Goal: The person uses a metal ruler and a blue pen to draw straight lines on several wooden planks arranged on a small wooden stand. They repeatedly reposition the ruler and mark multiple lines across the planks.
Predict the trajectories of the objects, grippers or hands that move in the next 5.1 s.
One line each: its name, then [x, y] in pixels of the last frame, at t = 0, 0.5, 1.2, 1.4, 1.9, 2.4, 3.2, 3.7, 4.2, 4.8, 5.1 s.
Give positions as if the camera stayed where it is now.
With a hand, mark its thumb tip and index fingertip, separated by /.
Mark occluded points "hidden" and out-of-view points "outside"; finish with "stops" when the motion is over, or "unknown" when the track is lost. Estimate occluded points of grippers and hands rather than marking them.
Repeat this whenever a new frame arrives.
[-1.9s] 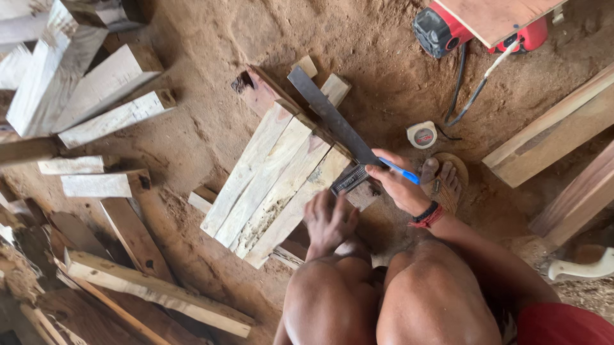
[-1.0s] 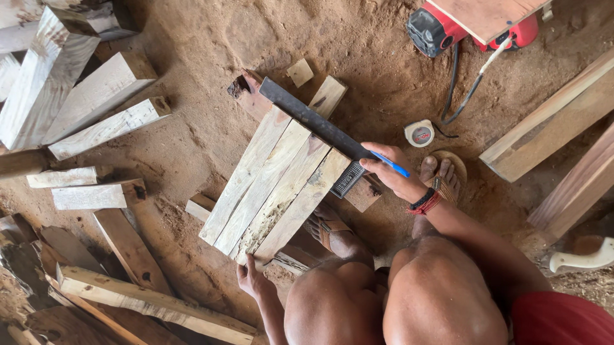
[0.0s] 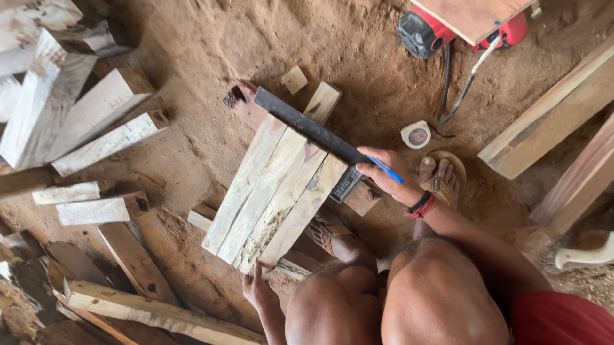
left hand: [257, 264]/[252, 263] [257, 264]/[249, 265] [258, 261]/[252, 259] [256, 261]/[248, 260] [257, 259]/[251, 258] [256, 260]/[252, 259] [258, 260]/[253, 259] [259, 261]/[254, 259] [260, 261]/[254, 259] [263, 259]/[247, 257] [250, 259]/[233, 267]

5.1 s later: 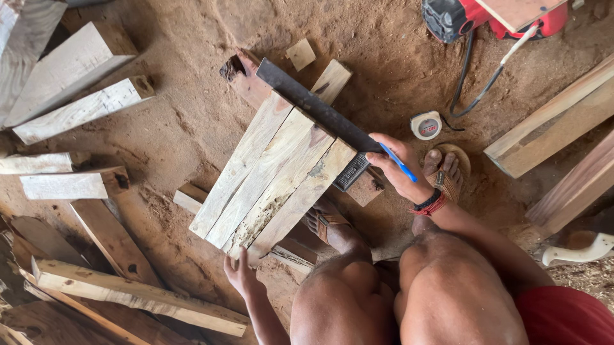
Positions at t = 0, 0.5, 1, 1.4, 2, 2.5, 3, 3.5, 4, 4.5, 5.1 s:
left hand: [244, 248]/[224, 256] [249, 249]/[233, 244] [250, 247]/[234, 244] [256, 252]/[231, 248] [256, 249]/[227, 251] [257, 249]/[228, 250] [228, 244]/[216, 247] [235, 234]/[213, 229] [236, 234]/[213, 228] [236, 236]/[223, 234] [213, 227]/[202, 228]

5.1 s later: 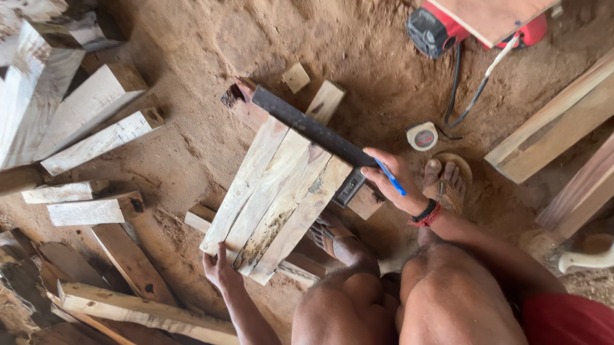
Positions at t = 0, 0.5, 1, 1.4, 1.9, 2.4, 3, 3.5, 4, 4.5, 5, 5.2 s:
metal try square ruler: [315, 130] [315, 130] [315, 130] [314, 129] [312, 130] [313, 129] [315, 127] [311, 130] [313, 126] [365, 122] [305, 162] [301, 171]
blue pen: [390, 176] [390, 175] [390, 175] [390, 174] [389, 174] [389, 175] [392, 173] [389, 172] [392, 170] [438, 186] [398, 202] [389, 196]
left hand: [221, 243]/[210, 245] [224, 244]/[211, 242] [225, 243]/[209, 241] [222, 243]/[212, 243] [218, 248]/[210, 244] [224, 243]/[213, 246] [225, 239]/[211, 243] [228, 230]/[193, 245] [341, 194]/[296, 160] [332, 185]/[300, 156] [365, 218]/[343, 187] [346, 219]/[331, 199]
right hand: [362, 170]/[364, 149] [362, 169]/[364, 149] [361, 168]/[363, 147] [362, 169]/[364, 149] [362, 170]/[362, 151] [362, 169]/[363, 149] [364, 169]/[364, 148] [361, 171]/[359, 154] [363, 167]/[362, 149] [401, 178]/[398, 157] [364, 206]/[357, 183] [362, 200]/[357, 180]

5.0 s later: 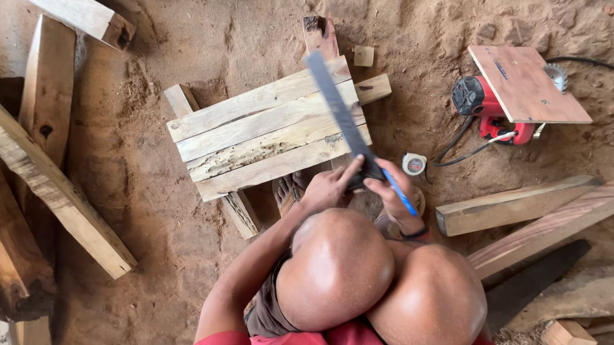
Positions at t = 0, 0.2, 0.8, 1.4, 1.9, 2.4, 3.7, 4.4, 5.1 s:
metal try square ruler: [341, 117] [322, 125] [337, 103] [341, 91] [339, 93] [338, 94] [337, 91] [347, 91] [342, 96]
blue pen: [399, 192] [388, 187] [397, 183] [390, 179] [401, 159] [397, 139] [388, 147] [390, 148] [407, 141]
left hand: [351, 197]/[360, 157] [325, 192]/[335, 163] [338, 177]/[356, 152] [343, 172]/[363, 138] [340, 175]/[361, 140] [342, 173]/[358, 132] [340, 172]/[358, 130] [338, 174]/[355, 127] [340, 182]/[354, 128]
right hand: [369, 182]/[372, 161] [365, 178]/[367, 161] [378, 172]/[386, 158] [369, 161]/[370, 154] [386, 140]/[390, 134] [385, 120]/[392, 114] [371, 136]/[384, 123] [373, 137]/[384, 124] [396, 122]/[398, 113]

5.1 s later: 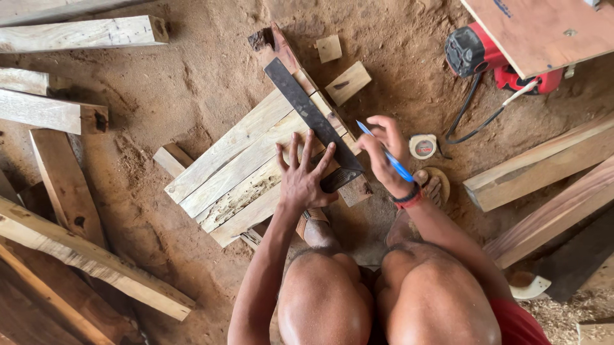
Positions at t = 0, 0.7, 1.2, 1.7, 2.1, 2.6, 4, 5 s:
blue pen: [386, 152] [324, 105] [306, 115] [309, 119] [310, 121] [313, 121] [329, 88] [393, 181]
right hand: [369, 136]/[369, 124] [312, 107]/[309, 86] [312, 112]/[293, 92] [314, 116]/[297, 99] [311, 118]/[297, 101] [313, 119]/[299, 100] [315, 85]/[310, 78] [376, 177]/[372, 168]

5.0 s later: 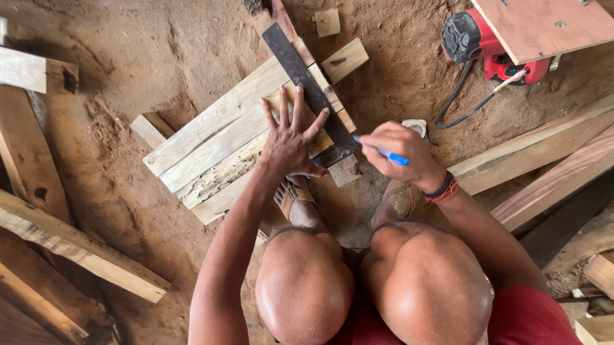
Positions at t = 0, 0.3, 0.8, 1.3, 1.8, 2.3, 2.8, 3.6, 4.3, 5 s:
metal try square ruler: [309, 88] [305, 88] [303, 87] [307, 94] [304, 111] [284, 128] [284, 121] [286, 113] stops
blue pen: [383, 151] [343, 82] [330, 99] [374, 165] [357, 162] [362, 175] [370, 157] [355, 149] stops
left hand: [328, 179]/[328, 109] [324, 177]/[325, 107] [324, 177]/[321, 108] [323, 179]/[319, 110] [317, 185]/[324, 145] [306, 196]/[314, 170] [301, 190]/[314, 167] [306, 187]/[312, 156] [305, 187]/[314, 155] [312, 185]/[314, 155]
right hand: [366, 147]/[362, 138] [326, 78]/[323, 62] [317, 96]/[315, 86] [359, 160]/[357, 149] [338, 163]/[334, 160] [343, 178]/[340, 173] [351, 165]/[364, 137] [337, 169]/[347, 130] stops

